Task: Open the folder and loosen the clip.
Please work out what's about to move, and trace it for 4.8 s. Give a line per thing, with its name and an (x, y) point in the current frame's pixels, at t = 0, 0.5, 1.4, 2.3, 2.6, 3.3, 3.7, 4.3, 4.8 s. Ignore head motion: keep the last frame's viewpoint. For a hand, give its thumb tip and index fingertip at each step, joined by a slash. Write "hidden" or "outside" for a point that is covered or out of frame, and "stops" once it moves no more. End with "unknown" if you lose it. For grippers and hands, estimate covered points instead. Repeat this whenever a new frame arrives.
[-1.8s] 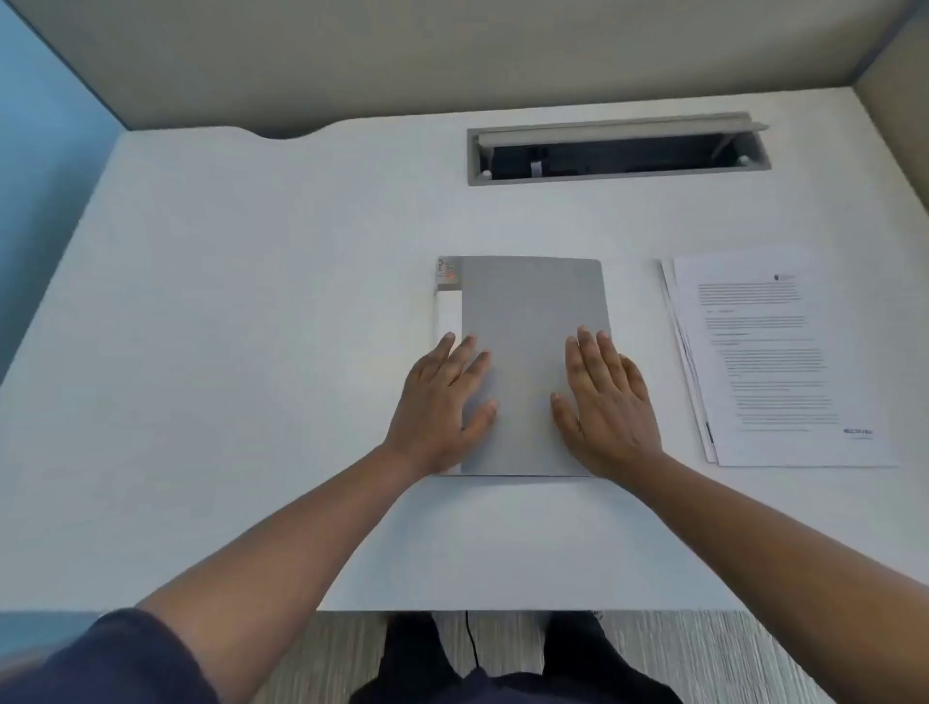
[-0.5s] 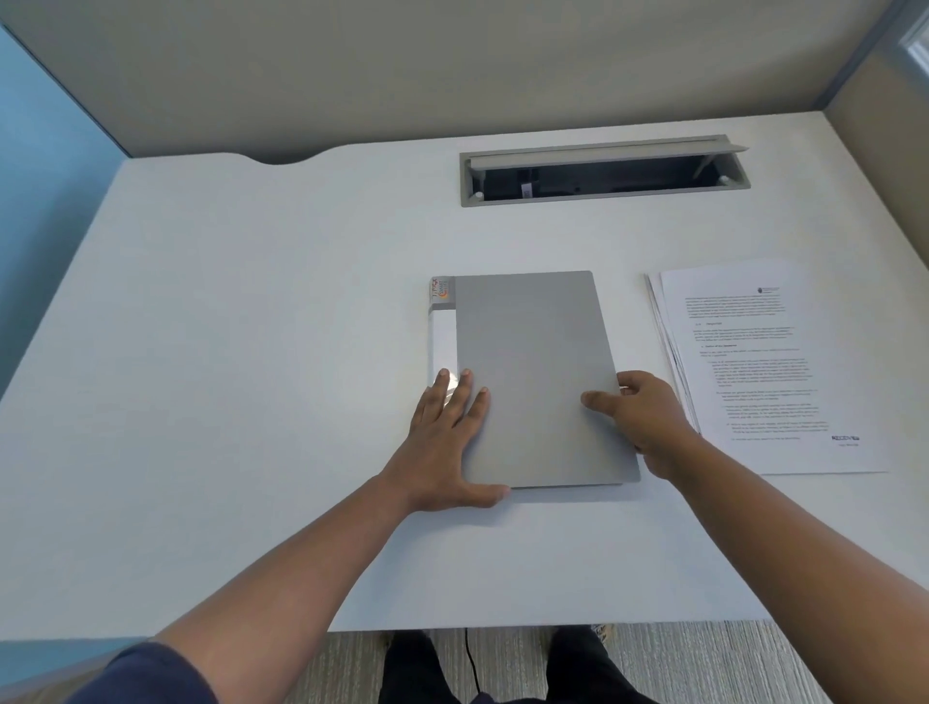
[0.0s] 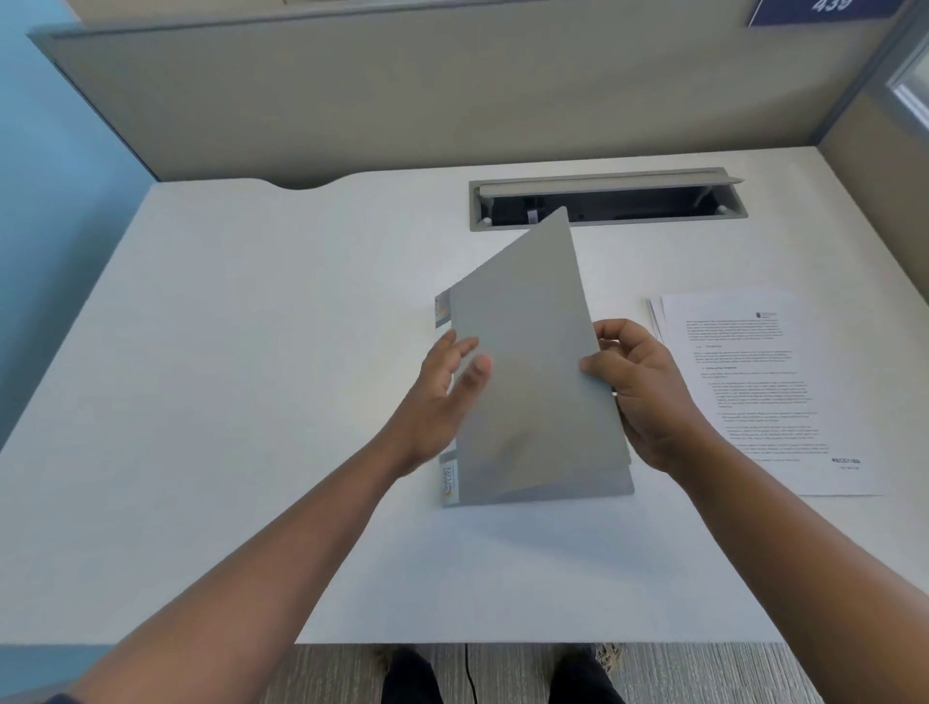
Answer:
gray plastic folder: (528, 380) (428, 403) (443, 406) stops
left hand: (489, 357)/(476, 339) (347, 328)/(377, 289) (298, 424)/(302, 391) (454, 434)/(443, 389) stops
right hand: (586, 366)/(579, 342) (450, 387)/(437, 354) (517, 444)/(528, 397) (469, 418)/(486, 401) (455, 418)/(477, 410) (454, 414)/(476, 406) (446, 402)/(453, 384) (453, 336)/(459, 343) (458, 328)/(462, 338)

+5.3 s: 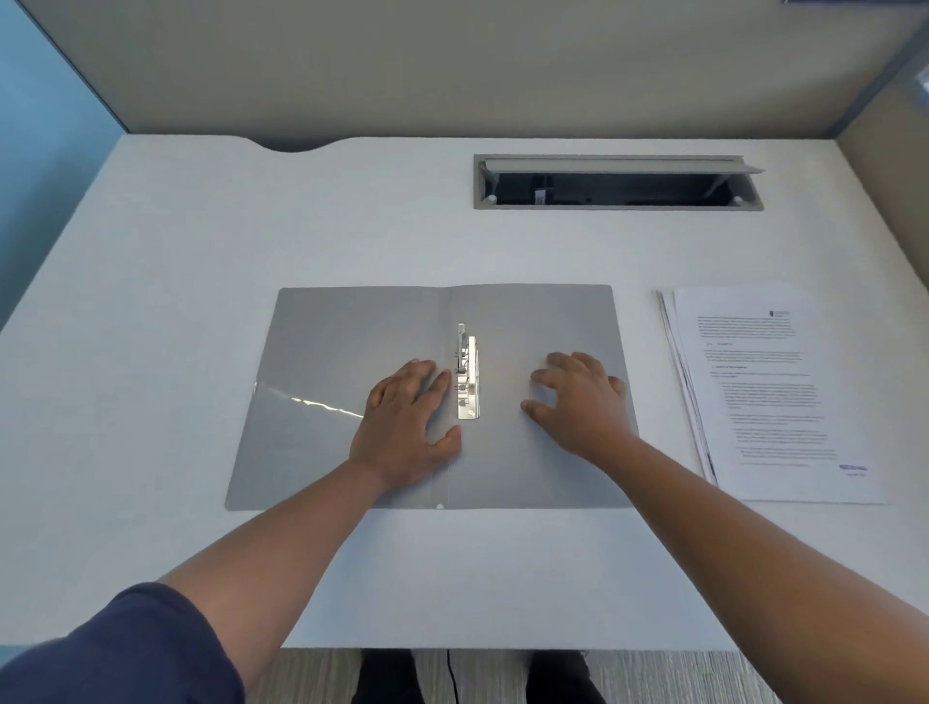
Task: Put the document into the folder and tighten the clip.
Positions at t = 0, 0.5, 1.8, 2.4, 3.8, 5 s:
stack of printed papers: (762, 392) (762, 392) (761, 395) (763, 397) (582, 372) (547, 390)
left hand: (454, 426)/(442, 374) (461, 427)/(443, 369) (712, 373)/(715, 377) (713, 390)/(728, 378) (443, 358)/(445, 344) (452, 379)/(462, 362)
right hand: (528, 401)/(535, 378) (542, 426)/(550, 387) (774, 436)/(775, 406) (776, 435)/(780, 404) (651, 387)/(637, 370) (603, 393)/(600, 371)

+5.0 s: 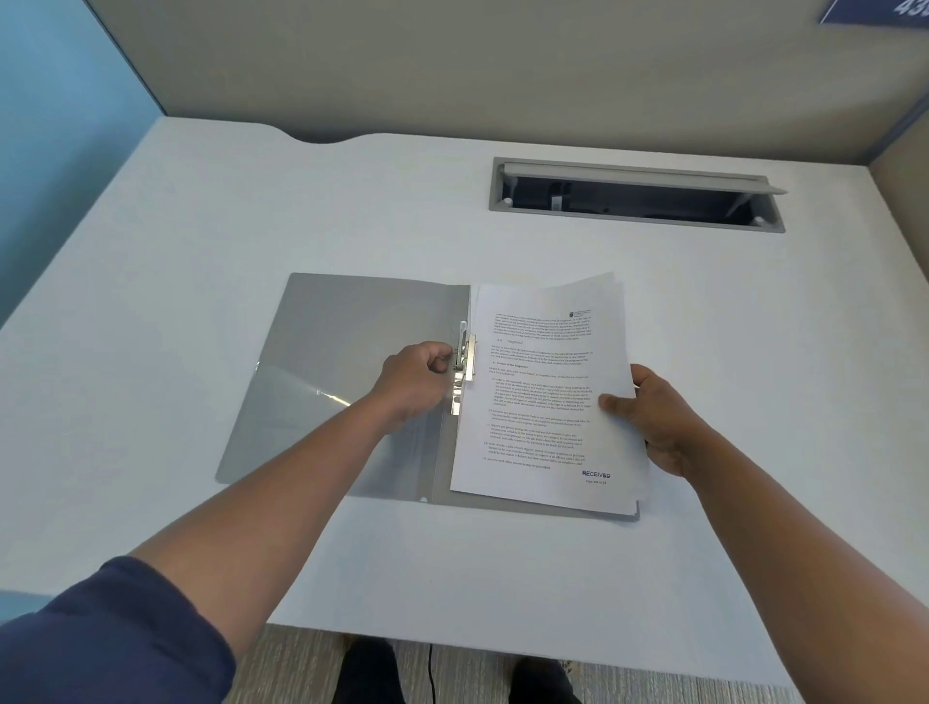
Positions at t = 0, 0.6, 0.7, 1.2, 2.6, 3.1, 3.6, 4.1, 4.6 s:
left hand: (448, 375)/(460, 358) (451, 333)/(456, 315) (455, 322)/(463, 307) (486, 307)/(472, 283) (484, 305)/(487, 290) (469, 403)/(469, 366) (488, 503)/(464, 423) (488, 505)/(463, 433) (484, 503)/(462, 432)
right hand: (599, 402)/(598, 380) (597, 399)/(600, 378) (593, 397)/(603, 383) (591, 441)/(628, 392) (598, 512)/(598, 439) (594, 513)/(596, 445) (592, 513)/(597, 447) (584, 509)/(604, 439) (580, 508)/(592, 454)

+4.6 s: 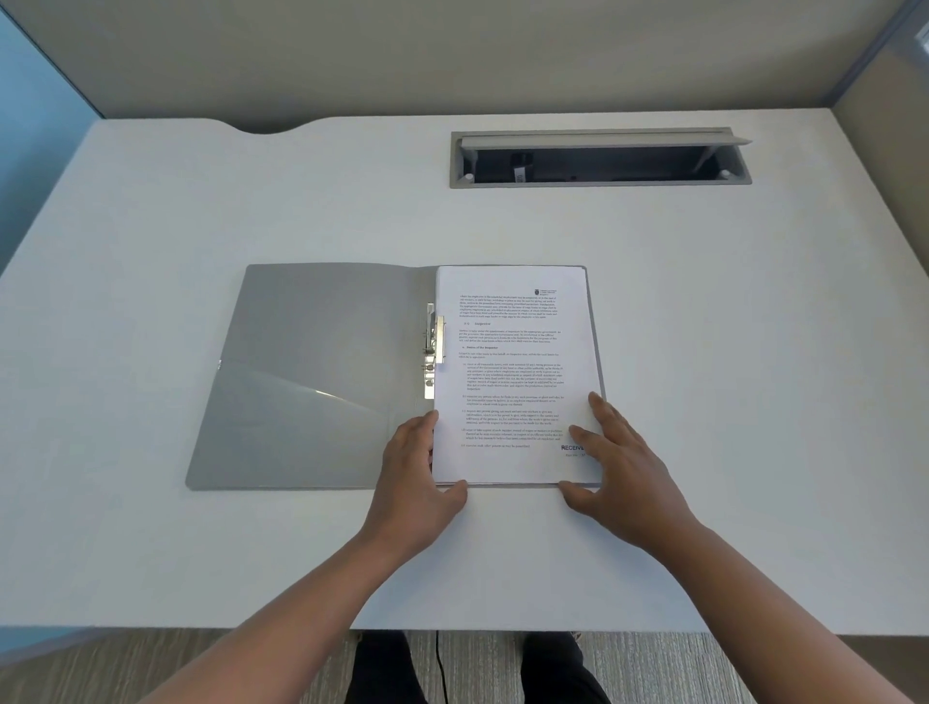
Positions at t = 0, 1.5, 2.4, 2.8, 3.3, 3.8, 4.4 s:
left hand: (467, 485)/(440, 417) (469, 479)/(456, 452) (440, 266)/(448, 263) (441, 267)/(450, 269) (443, 272)/(450, 271) (446, 281)/(450, 272) (593, 288)/(566, 266)
right hand: (563, 480)/(572, 425) (552, 472)/(564, 462) (556, 487)/(560, 430) (573, 480)/(567, 415) (571, 480)/(567, 426) (571, 479)/(566, 433) (575, 478)/(569, 436)

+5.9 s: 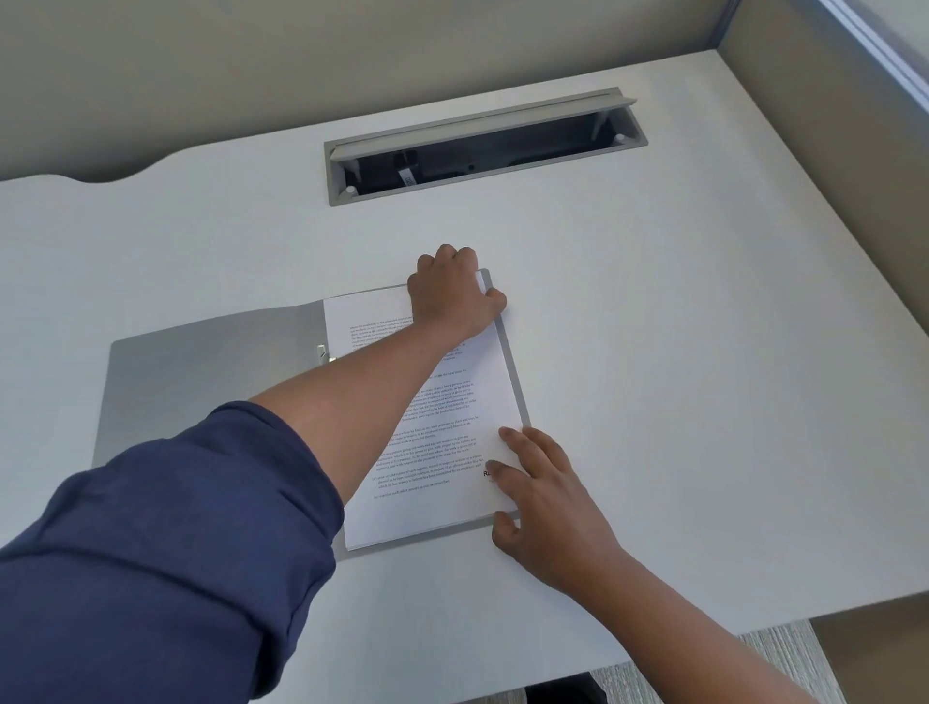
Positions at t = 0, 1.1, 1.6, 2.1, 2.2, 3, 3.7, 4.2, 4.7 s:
left hand: (492, 291)/(470, 282) (483, 294)/(464, 275) (403, 459)/(431, 350) (398, 461)/(424, 334) (397, 461)/(414, 325) (363, 557)/(344, 493) (350, 556)/(337, 508) (347, 546)/(338, 519) (347, 545)/(338, 520)
right hand: (505, 516)/(495, 471) (500, 516)/(487, 473) (495, 516)/(486, 475) (432, 457)/(428, 384) (424, 454)/(416, 373) (391, 411)/(397, 354) (356, 332)/(354, 292) stops

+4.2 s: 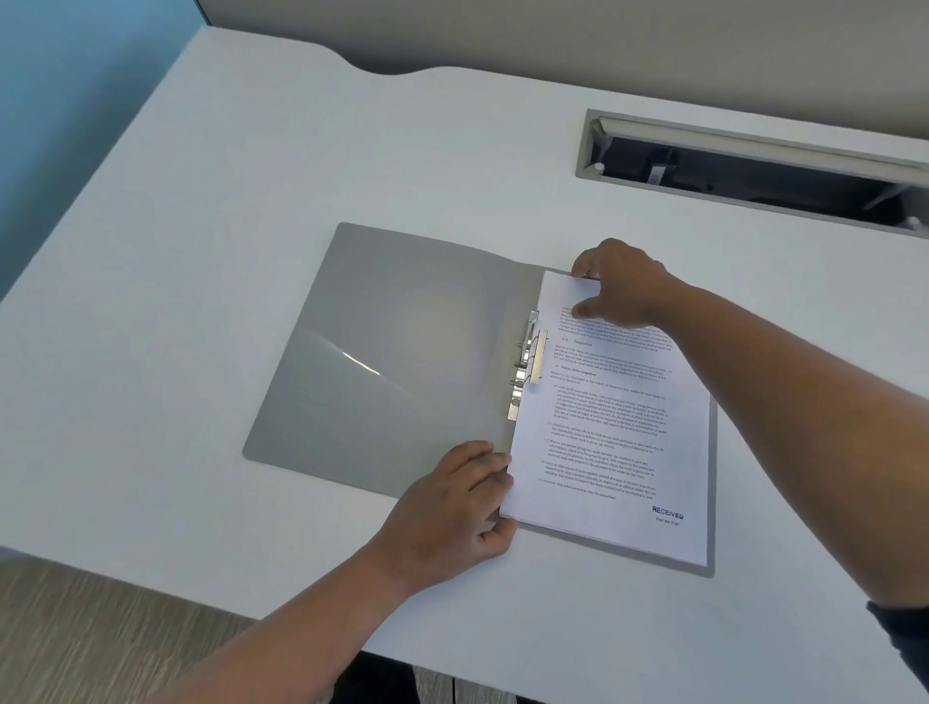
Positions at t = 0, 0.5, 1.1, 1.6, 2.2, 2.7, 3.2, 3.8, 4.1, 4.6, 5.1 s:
left hand: (505, 513)/(500, 483) (504, 512)/(500, 485) (507, 516)/(508, 488) (507, 515)/(507, 490) (502, 519)/(505, 489) (506, 519)/(510, 489) (511, 520)/(509, 493) (524, 319)/(535, 291) (531, 337)/(543, 333) (519, 411)/(508, 382) (516, 423)/(503, 385)
right hand: (572, 316)/(577, 277) (571, 316)/(576, 278) (571, 316)/(575, 276) (651, 428)/(684, 387) (667, 434)/(704, 402) (627, 444)/(661, 400) (569, 418)/(581, 374) stops

